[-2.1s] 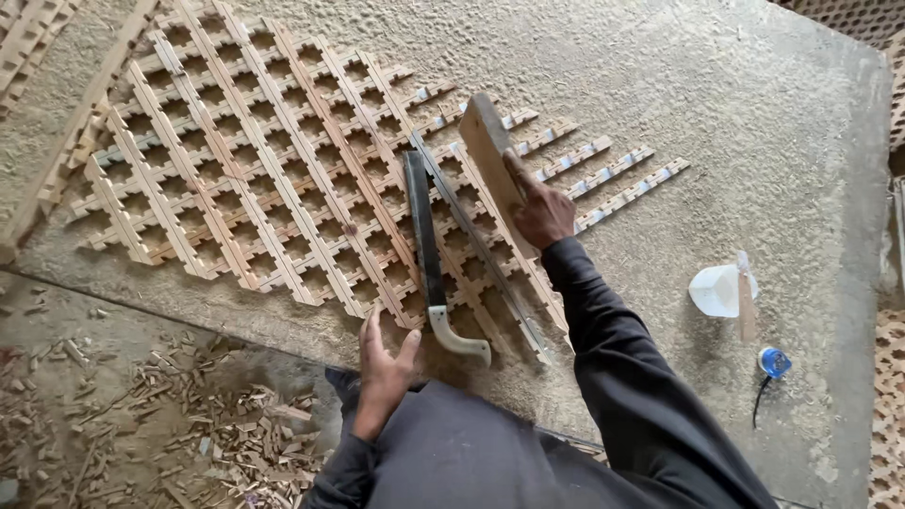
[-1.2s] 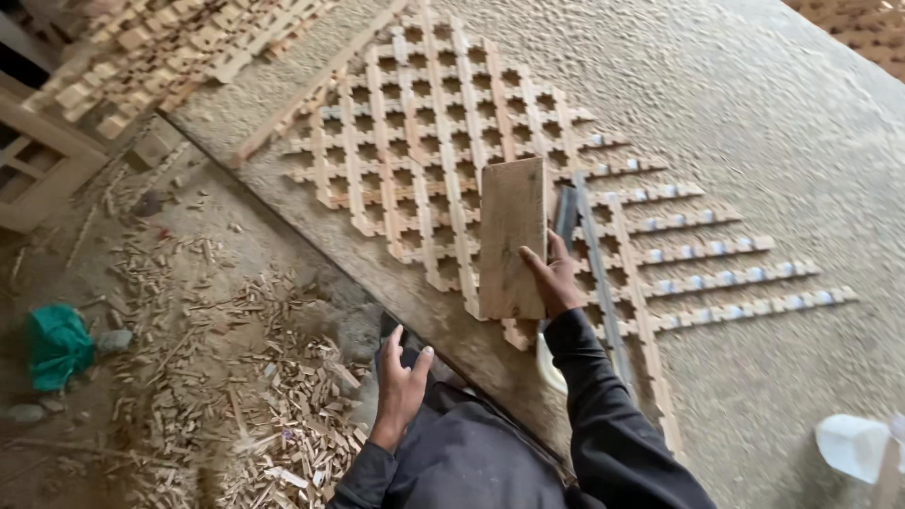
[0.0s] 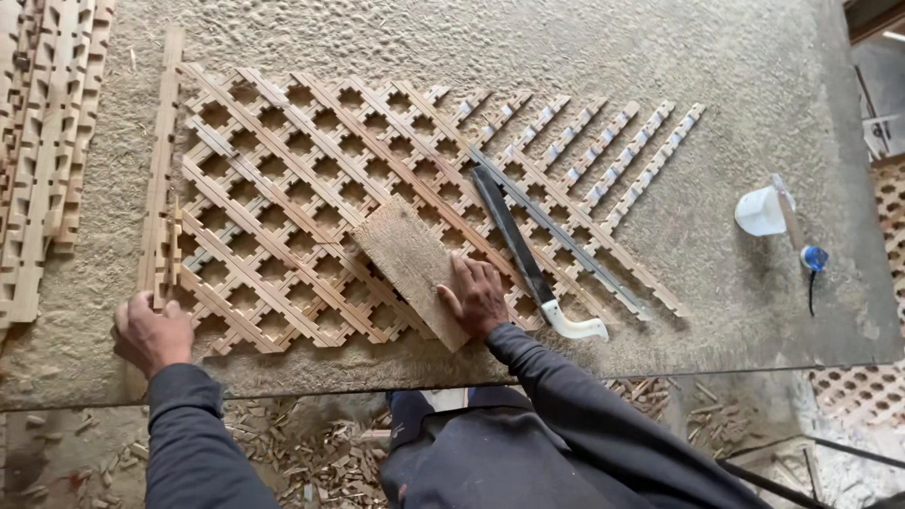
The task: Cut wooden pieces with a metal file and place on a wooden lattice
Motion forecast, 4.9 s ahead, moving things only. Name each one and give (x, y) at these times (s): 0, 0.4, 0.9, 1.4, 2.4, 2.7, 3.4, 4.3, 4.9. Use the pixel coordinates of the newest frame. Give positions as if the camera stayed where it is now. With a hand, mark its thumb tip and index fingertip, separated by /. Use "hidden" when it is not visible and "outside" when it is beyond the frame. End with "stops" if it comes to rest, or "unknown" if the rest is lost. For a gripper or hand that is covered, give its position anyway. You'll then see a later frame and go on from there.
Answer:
long notched strip with pointed reddish tip: (160, 191) (160, 179) (144, 211) (152, 204) stops
medium notched wooden strip: hidden hidden hidden hidden hidden hidden outside outside (106, 166)
left hand: (170, 306)/(160, 300) (161, 295)/(161, 300) (132, 301)/(115, 291) (93, 235)/(56, 223) (97, 181)/(50, 173) (47, 228)/(10, 207) (0, 238)/outside (10, 229)/(12, 224) (72, 221)/(65, 221)
right hand: (439, 288)/(455, 252) (439, 287)/(454, 253) (447, 285)/(459, 253) (452, 287)/(464, 252) (453, 287)/(464, 250) (457, 285)/(469, 248) (452, 290)/(463, 253) stops

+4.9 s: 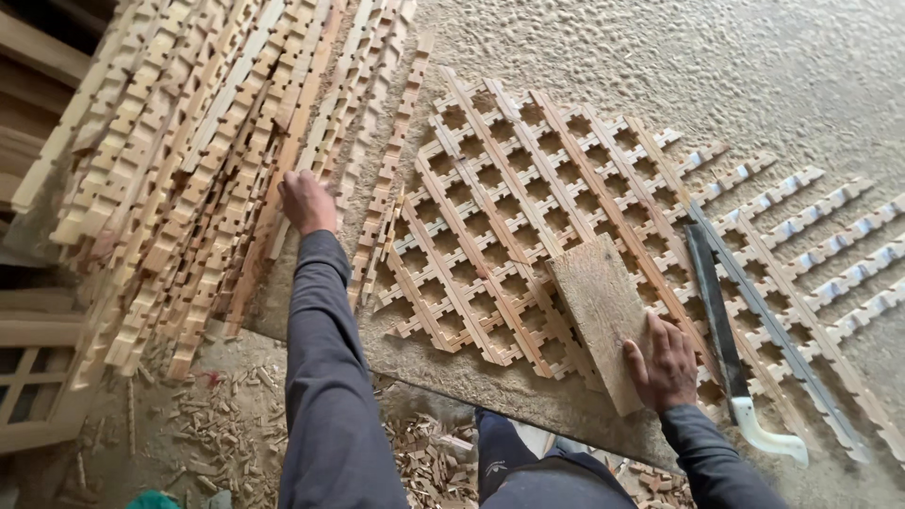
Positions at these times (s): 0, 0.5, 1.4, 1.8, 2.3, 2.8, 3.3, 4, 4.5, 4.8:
hand saw with white handle: (724, 346) (724, 346) (724, 346) (712, 347) (787, 381) (691, 431) (661, 384) (655, 429) (664, 396) (640, 437)
short notched wooden strip: hidden (324, 135) (563, 292) (607, 355) (604, 352) (570, 308) (571, 306) (559, 297) (567, 308) (571, 307)
left hand: (316, 184)/(312, 183) (324, 187)/(322, 187) (624, 392)/(610, 390) (690, 462)/(674, 414) (642, 387)/(618, 359) (610, 338)/(600, 311) (609, 335)/(606, 309) (603, 324)/(592, 299) (608, 335)/(597, 310) (615, 333)/(606, 310)
right hand: (626, 343)/(650, 312) (621, 343)/(645, 312) (682, 370)/(706, 356) (709, 417)/(738, 410) (816, 467)/(784, 452) outside/(700, 473) (659, 457)/(663, 424) (655, 508)/(660, 474) (660, 468)/(662, 431) outside/(647, 498)

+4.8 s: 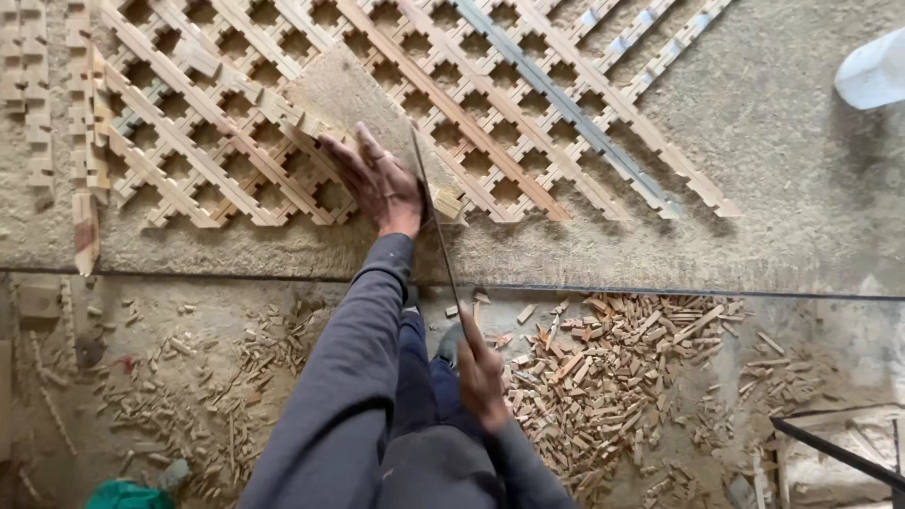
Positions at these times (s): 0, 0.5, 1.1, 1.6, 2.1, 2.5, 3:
hand saw with white handle: (444, 254) (456, 283) (448, 254) (459, 306) (467, 335) (550, 292) (480, 154)
left hand: (384, 150)/(356, 121) (386, 150)/(360, 123) (388, 149)/(358, 122) (384, 150)/(358, 122) (388, 148)/(360, 121) (391, 149)/(352, 122) (339, 198)/(320, 177)
right hand: (462, 343)/(463, 313) (477, 368)/(476, 337) (465, 338)/(467, 311) (476, 388)/(476, 358) (483, 422)/(487, 395) (548, 378)/(556, 351) (501, 229)/(497, 198)

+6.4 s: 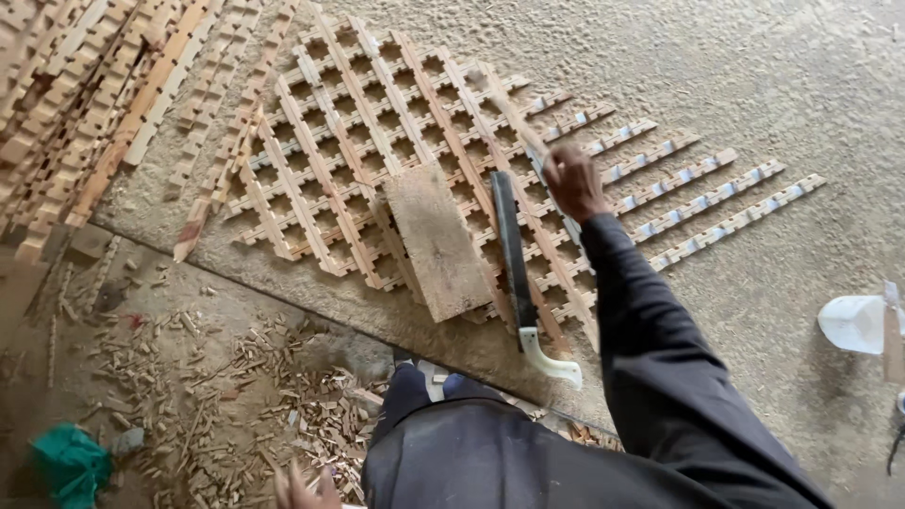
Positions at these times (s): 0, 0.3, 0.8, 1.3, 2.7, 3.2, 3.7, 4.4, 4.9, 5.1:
hand saw with white handle: (518, 283) (518, 283) (519, 270) (558, 277) (436, 265) (436, 265) (435, 268) (440, 352) (440, 354) (456, 402)
short notched wooden strip: (530, 139) (484, 270) (440, 279) (446, 278) (447, 259) (448, 264) (446, 261) (443, 270) stops
left hand: (325, 468)/(293, 458) (435, 329)/(411, 293) (425, 298)/(428, 307) (428, 292)/(432, 299) (420, 288)/(418, 287) (421, 288)/(423, 286) (421, 285)/(421, 284) (420, 290)/(424, 287) (419, 290)/(424, 288) (422, 282)/(427, 290)
right hand: (553, 158)/(552, 169) (459, 290)/(459, 297) (509, 321)/(533, 307) (548, 327)/(571, 313) (437, 340)/(443, 310) (435, 332)/(441, 304) (434, 332)/(441, 306) (442, 425)/(448, 393) (436, 425)/(443, 391) (464, 481)/(471, 447)

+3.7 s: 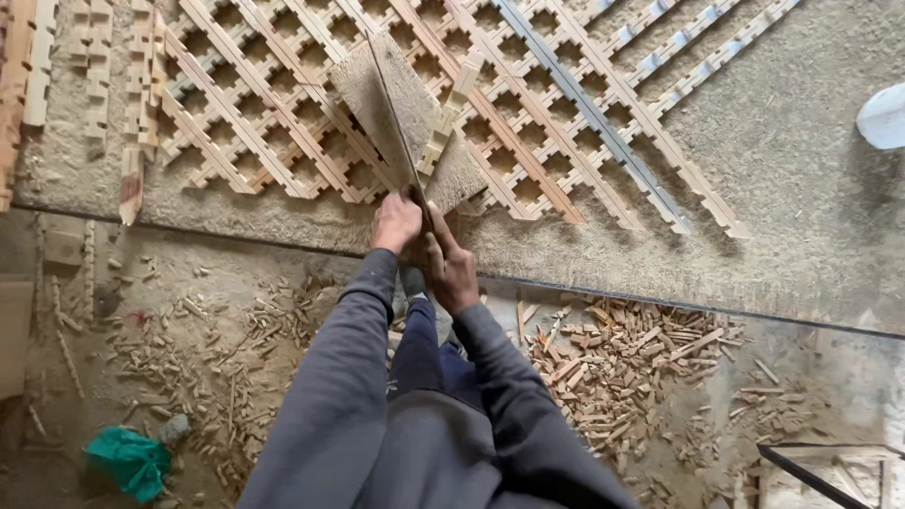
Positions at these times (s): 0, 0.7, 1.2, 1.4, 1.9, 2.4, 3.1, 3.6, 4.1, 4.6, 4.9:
hand saw with white handle: (410, 163) (440, 259) (440, 261) (470, 308) (471, 307) (431, 224) (430, 217) (470, 300) (464, 293) (437, 235) (409, 172)
left hand: (403, 195)/(405, 197) (403, 200)/(408, 199) (402, 201)/(409, 201) (403, 190)/(412, 201) (406, 188)/(415, 193) (409, 198)/(417, 208) (404, 194)/(408, 201) (405, 191)/(415, 194) (406, 190)/(420, 199) (404, 191)/(416, 205) (407, 196)/(418, 211)
right hand: (428, 238)/(429, 208) (461, 334)/(460, 301) (454, 334)/(454, 300) (496, 383)/(497, 350) (498, 380)/(495, 346) (451, 305)/(446, 266) (452, 294)/(447, 256) (488, 361)/(488, 330) (482, 351)/(475, 321) (458, 301)/(453, 272) (430, 243)/(425, 213)

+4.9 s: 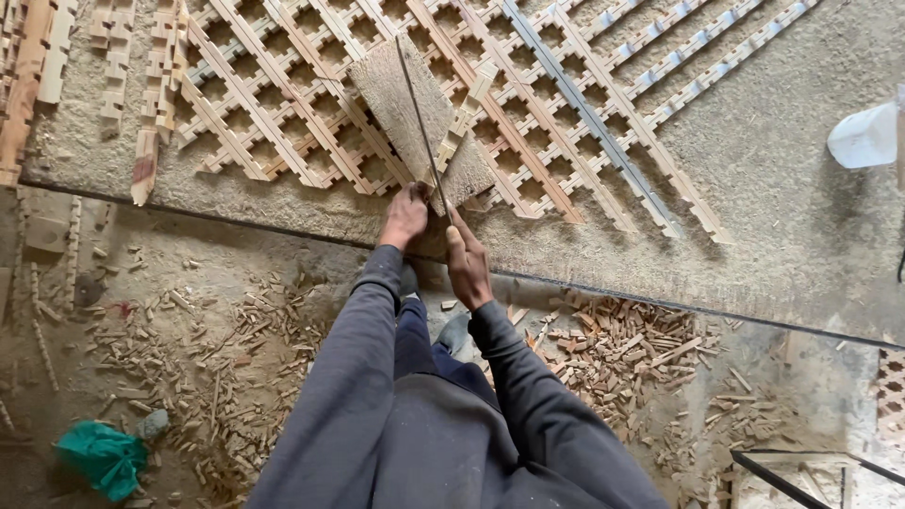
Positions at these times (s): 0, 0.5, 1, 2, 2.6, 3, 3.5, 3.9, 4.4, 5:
hand saw with white handle: (433, 163) (427, 150) (481, 292) (512, 109) stops
short notched wooden strip: (438, 167) (440, 166) (424, 196) (373, 297) (346, 252) (388, 255) (491, 220) (547, 86) outside outside
small notched wooden offcut: hidden hidden (467, 166) (467, 166) (362, 130) (343, 112) stops
left hand: (421, 188)/(430, 204) (421, 192)/(432, 202) (427, 186)/(436, 191) (383, 297)/(383, 283) (388, 240)/(381, 219) (443, 251)/(432, 243) (536, 227)/(542, 207) (563, 151)/(600, 89) (502, 154)/(479, 103) (479, 139)/(455, 92)
right hand: (450, 230)/(444, 203) (443, 202)/(438, 179) (501, 349)/(493, 326) (513, 161)/(520, 142) (383, 154)/(398, 136) (440, 241)/(439, 232) (548, 228)/(547, 208) (577, 124)/(581, 120) outside (537, 14)/outside

